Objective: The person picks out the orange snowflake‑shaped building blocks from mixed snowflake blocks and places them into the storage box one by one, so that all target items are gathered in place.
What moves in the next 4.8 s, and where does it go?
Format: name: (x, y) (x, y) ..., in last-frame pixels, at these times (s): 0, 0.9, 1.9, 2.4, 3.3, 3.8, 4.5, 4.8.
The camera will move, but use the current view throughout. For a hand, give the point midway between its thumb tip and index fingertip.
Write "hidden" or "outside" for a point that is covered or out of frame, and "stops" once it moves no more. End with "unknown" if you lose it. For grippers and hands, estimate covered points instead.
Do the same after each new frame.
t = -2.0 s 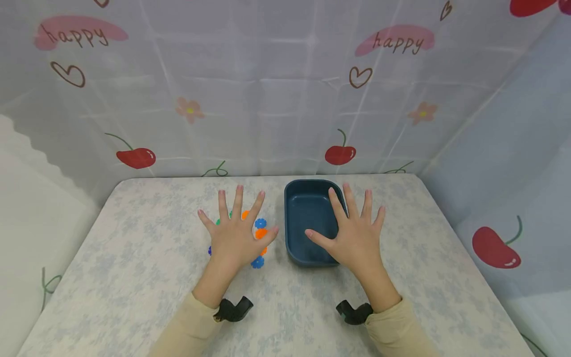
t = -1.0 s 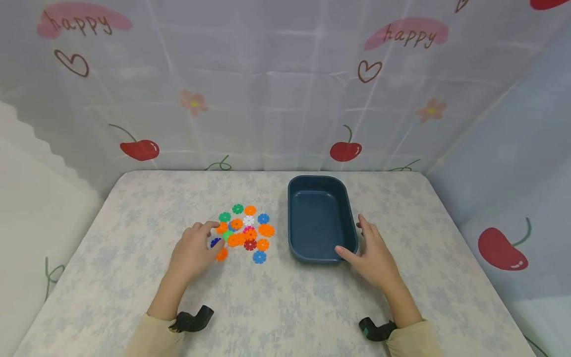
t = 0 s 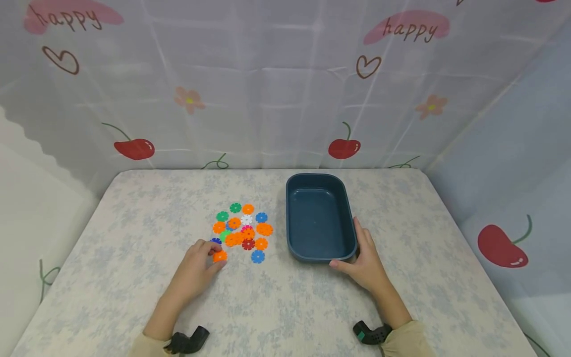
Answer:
orange snowflake block: (220, 256) (227, 248) (320, 190) (330, 189) (327, 200) stops
left hand: (227, 257) (235, 249) (325, 192) (335, 190) (332, 198) (316, 188) (248, 208) (250, 211)

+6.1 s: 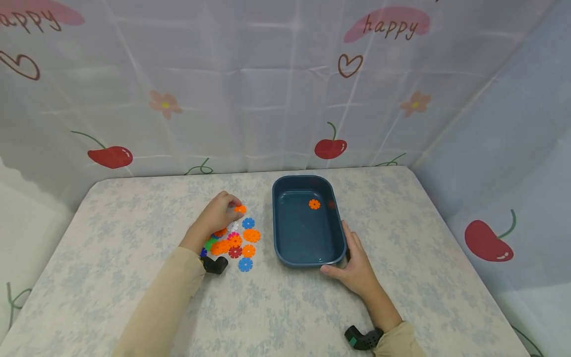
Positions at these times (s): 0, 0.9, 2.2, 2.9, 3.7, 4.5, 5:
orange snowflake block: (240, 209) (257, 197) (313, 215) (319, 219) stops
left hand: (245, 211) (262, 199) (319, 216) (323, 220) (267, 220) (223, 252) (222, 254)

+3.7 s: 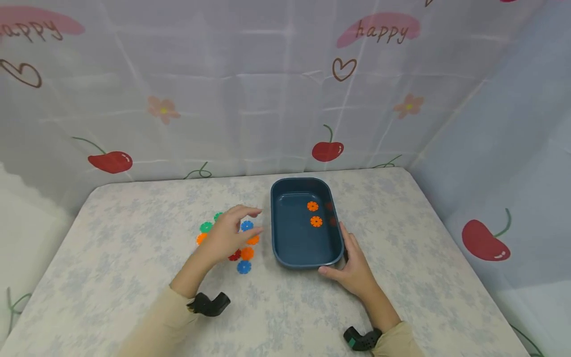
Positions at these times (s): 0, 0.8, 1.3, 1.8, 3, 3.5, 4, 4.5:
orange snowflake block: hidden (215, 254) (215, 255) (218, 251) (314, 227) (319, 236) stops
left hand: (265, 222) (222, 255) (221, 257) (224, 255) (318, 230) (323, 237) (325, 237) (269, 229)

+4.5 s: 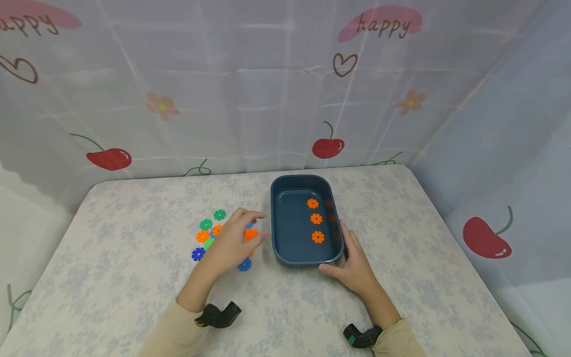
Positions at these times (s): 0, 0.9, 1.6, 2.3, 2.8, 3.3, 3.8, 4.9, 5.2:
orange snowflake block: (223, 246) (224, 245) (225, 247) (251, 235) (292, 233) (310, 243) (310, 249) stops
left hand: (269, 226) (228, 247) (229, 249) (258, 236) (298, 236) (315, 244) (315, 250) (238, 228) (219, 230)

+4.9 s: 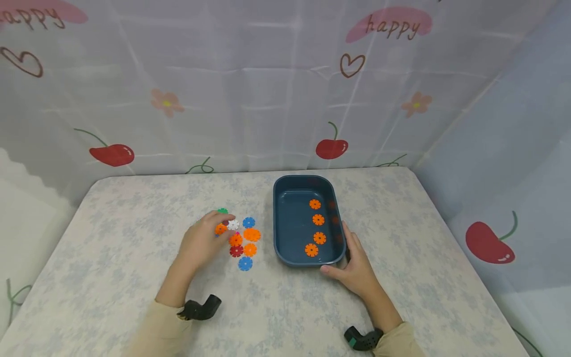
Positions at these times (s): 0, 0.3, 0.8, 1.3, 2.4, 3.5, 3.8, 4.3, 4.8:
orange snowflake block: (220, 229) (220, 229) (221, 229) (244, 224) (294, 235) (295, 240) stops
left hand: (240, 227) (221, 229) (225, 232) (247, 227) (299, 237) (302, 243) (303, 237) (231, 228) (211, 239)

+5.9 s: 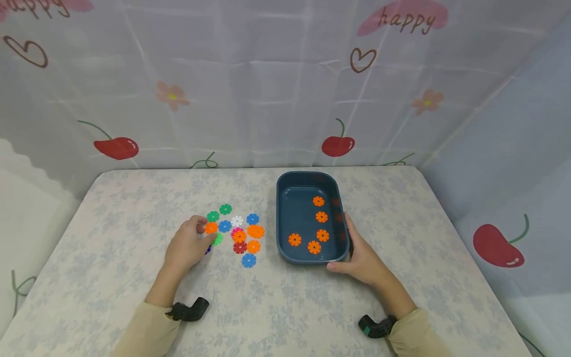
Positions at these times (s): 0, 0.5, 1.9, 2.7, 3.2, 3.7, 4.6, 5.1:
orange snowflake block: (211, 228) (210, 227) (214, 229) (284, 216) (306, 220) (310, 223) (306, 227) (306, 227)
left hand: (214, 229) (214, 228) (220, 229) (289, 218) (312, 222) (317, 224) (264, 207) (241, 237)

